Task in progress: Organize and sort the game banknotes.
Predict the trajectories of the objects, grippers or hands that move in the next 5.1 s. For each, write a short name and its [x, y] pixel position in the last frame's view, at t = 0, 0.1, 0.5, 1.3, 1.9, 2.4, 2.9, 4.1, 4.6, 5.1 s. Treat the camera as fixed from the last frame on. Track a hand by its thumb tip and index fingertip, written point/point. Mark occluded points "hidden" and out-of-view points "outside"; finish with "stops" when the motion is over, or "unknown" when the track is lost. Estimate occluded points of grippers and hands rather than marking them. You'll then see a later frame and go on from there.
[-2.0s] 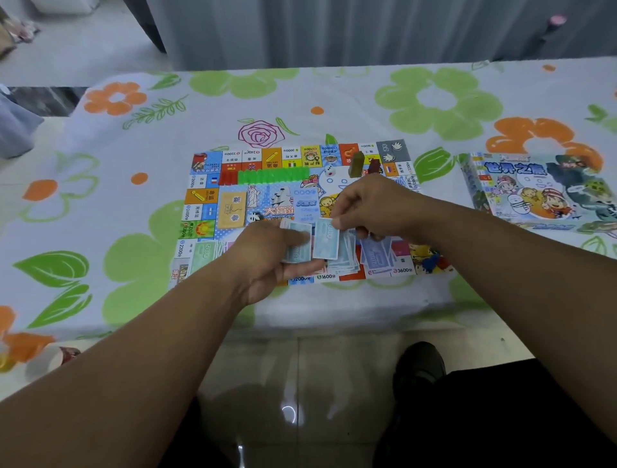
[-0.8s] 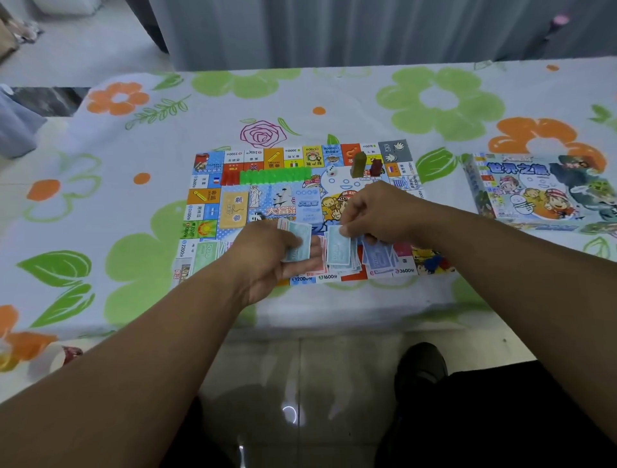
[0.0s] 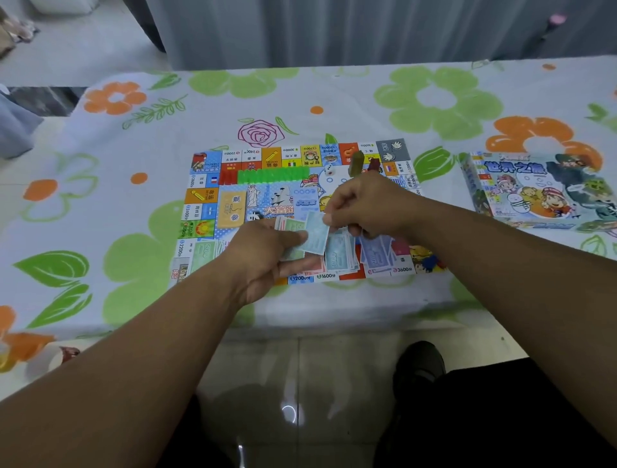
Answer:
mixed bundle of game banknotes: [288, 236] [284, 239] [285, 239] [143, 246] [164, 255] [222, 247] [254, 251] [266, 246] [245, 243] [171, 246]
light blue game banknote: [315, 233] [328, 238] [338, 254] stops
green game banknote: [292, 236] [287, 240] [288, 240] [202, 239] [200, 262] hidden hidden hidden hidden hidden
pink game banknote: hidden hidden hidden [147, 246] [168, 254] [245, 240] [307, 253] hidden hidden hidden
pink game banknote: hidden hidden hidden hidden hidden [225, 248] [256, 251] [305, 254] [303, 259] [303, 259]
green game banknote: hidden hidden hidden hidden hidden hidden hidden [271, 247] [278, 235] [232, 235]
green game banknote: hidden hidden hidden hidden hidden hidden hidden hidden [250, 244] [174, 246]
left hand: [306, 238]/[311, 230] [295, 239]/[303, 236] [284, 248]/[300, 235] [155, 248]/[164, 245] [163, 259]/[179, 249] [235, 246]/[240, 230] [257, 250]/[271, 248] [268, 253]/[281, 241] [257, 242]/[261, 233] [166, 245]/[185, 239]
right hand: [326, 220]/[330, 221] [337, 226]/[341, 227] [331, 221]/[336, 215] [213, 225]/[222, 220] [198, 235]/[205, 231] [248, 227]/[255, 225] [314, 241]/[321, 239] [303, 231]/[311, 232] [287, 222]/[293, 222] [240, 220]/[248, 222]

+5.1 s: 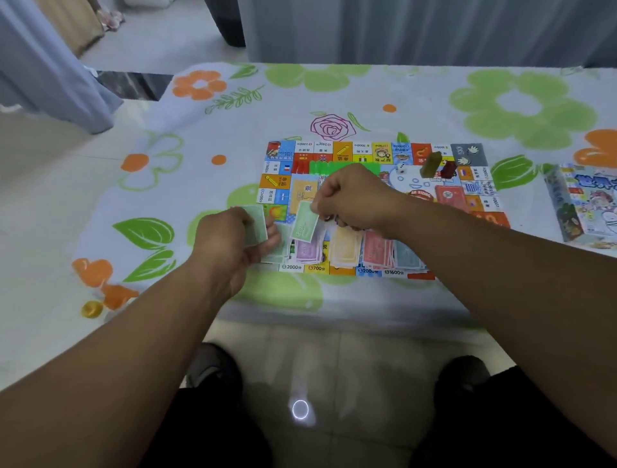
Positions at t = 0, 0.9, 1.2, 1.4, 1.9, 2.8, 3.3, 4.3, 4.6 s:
mixed bundle of game banknotes: [252, 225] [257, 219] [220, 218] [241, 225] [302, 225] [340, 233] [332, 231] hidden hidden
green game banknote: [254, 225] [277, 228] [280, 229] [279, 240] hidden hidden hidden hidden hidden
pink game banknote: hidden [257, 215] [219, 218] [240, 225] [315, 224] [381, 250] [381, 250] hidden hidden
pink game banknote: hidden hidden hidden hidden hidden [348, 232] [370, 234] [372, 255] hidden
pink game banknote: hidden hidden hidden hidden hidden hidden [336, 231] [369, 232] [374, 248]
left hand: [248, 223]/[264, 219] [270, 228]/[274, 220] [231, 227]/[239, 225] [240, 223]/[253, 219] [307, 225]/[323, 216] [341, 229]/[350, 229] [340, 227]/[346, 225] [325, 219]/[335, 225] [332, 217]/[341, 226]
right hand: [316, 207]/[322, 211] [285, 213]/[293, 217] [290, 217]/[296, 219] [288, 223]/[299, 224] [319, 213]/[325, 213] [378, 221]/[382, 222] [377, 221]/[382, 222] [377, 217]/[381, 219] [379, 233]/[384, 234]

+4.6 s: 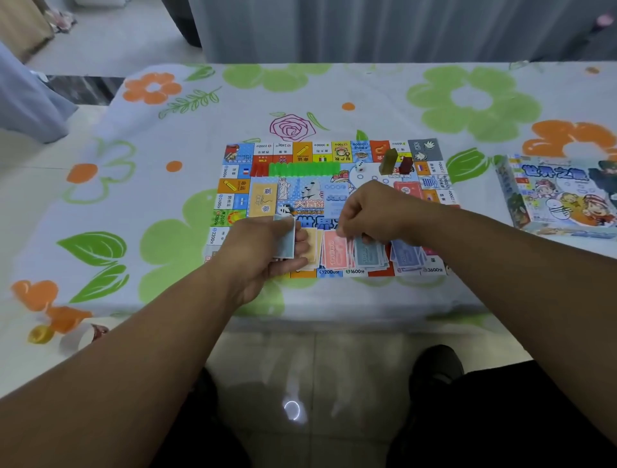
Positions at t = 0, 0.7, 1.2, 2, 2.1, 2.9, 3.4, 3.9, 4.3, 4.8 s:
light blue game banknote: [283, 237] [345, 236] [369, 248] [365, 256] stops
stack of green game banknotes: [237, 246] [237, 246] [237, 246] [237, 246] [237, 246] [231, 255] [229, 255] [226, 254] [224, 229] [279, 211]
left hand: [291, 220]/[301, 228] [356, 217]/[349, 227] [324, 224]/[330, 227] [256, 226]/[259, 220] [233, 228]/[235, 223] [232, 277]/[219, 245] [223, 275]/[217, 255] [222, 271]/[217, 258] [245, 255]/[230, 242] [295, 251]/[295, 232]
right hand: [340, 233]/[345, 234] [354, 221]/[352, 221] [373, 230]/[376, 224] [280, 219]/[291, 220] [267, 217]/[275, 218] [246, 237]/[242, 227] [244, 240]/[242, 236] [243, 240]/[236, 235] [233, 233]/[239, 220] [283, 194]/[278, 191]

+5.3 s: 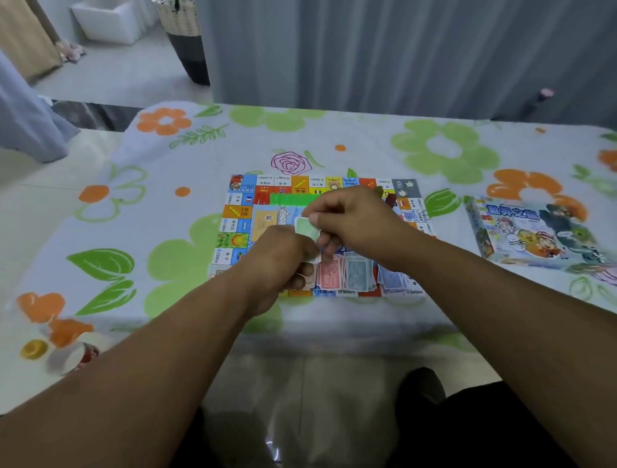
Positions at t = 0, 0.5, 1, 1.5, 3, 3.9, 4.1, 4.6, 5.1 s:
stack of green game banknotes: [308, 235] [311, 235] [298, 240] [255, 253] [231, 268] [227, 270] [229, 261] stops
left hand: [314, 251]/[316, 245] [313, 245]/[325, 233] [295, 242]/[311, 238] [258, 256]/[272, 250] [216, 279]/[231, 269] [208, 282]/[220, 270] [207, 277]/[216, 263] [255, 287]/[271, 280] [256, 285]/[274, 278]
right hand: [316, 218]/[307, 218] [321, 219]/[320, 216] [310, 224]/[306, 219] [267, 238]/[266, 235] [239, 256]/[238, 250] [237, 252]/[236, 241] [257, 238]/[255, 234] [283, 260]/[275, 249] [280, 260]/[284, 253]

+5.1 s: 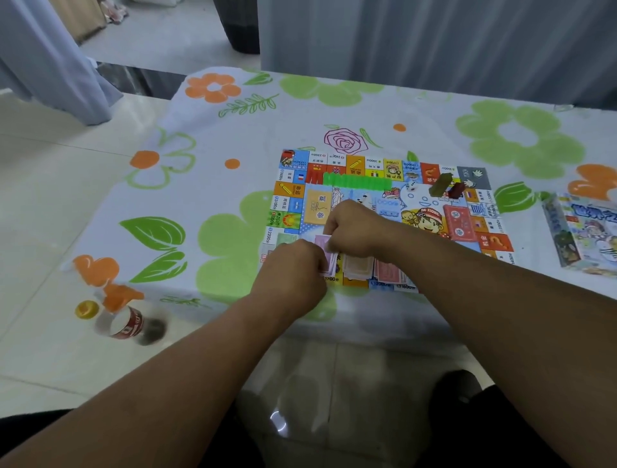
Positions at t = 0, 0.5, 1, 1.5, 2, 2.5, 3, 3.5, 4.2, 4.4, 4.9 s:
stack of purple game banknotes: [326, 254] [325, 234] [348, 236] [353, 233] [347, 235] [345, 232] [349, 235] [339, 236] [327, 235] [326, 236] [323, 250]
left hand: [310, 270]/[327, 265] [328, 246]/[314, 231] [356, 252]/[374, 238] [362, 248]/[381, 234] [358, 239]/[369, 224] [350, 231]/[354, 213] [354, 236]/[359, 222] [344, 238]/[354, 223] [328, 237]/[345, 228] [329, 240]/[339, 230] [287, 233]/[298, 235]
right hand: [333, 246]/[336, 238] [333, 234]/[333, 227] [359, 224]/[354, 218] [368, 212]/[360, 208] [364, 217]/[353, 215] [363, 217]/[353, 219] [345, 207]/[356, 228] [362, 220]/[349, 218] [336, 225]/[334, 217] [334, 228]/[334, 217] [326, 241]/[330, 235]

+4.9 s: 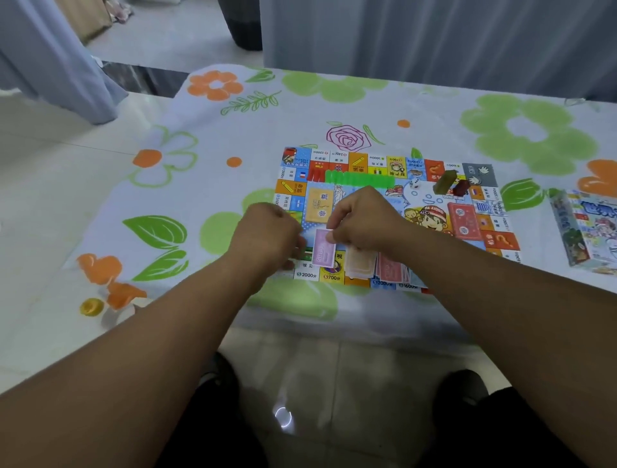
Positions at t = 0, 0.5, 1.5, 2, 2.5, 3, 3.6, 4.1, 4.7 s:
stack of pale orange game banknotes: [360, 262] [360, 262] [360, 262] [360, 262] [357, 250] [353, 249] [358, 248] [361, 244] [362, 235]
left hand: [287, 232]/[299, 234] [312, 277]/[327, 258] [309, 267]/[324, 253] [348, 287]/[366, 275] [358, 287]/[365, 279] [360, 288]/[363, 278] [361, 284]/[364, 278] [367, 255]/[380, 247] [362, 242]/[381, 230]
right hand: [327, 239]/[331, 233] [328, 243]/[325, 238] [322, 238]/[329, 227] [372, 244]/[367, 236] [362, 255]/[361, 243] [360, 257]/[351, 242] [366, 245]/[359, 243] [364, 235]/[357, 223] [375, 217]/[369, 208]

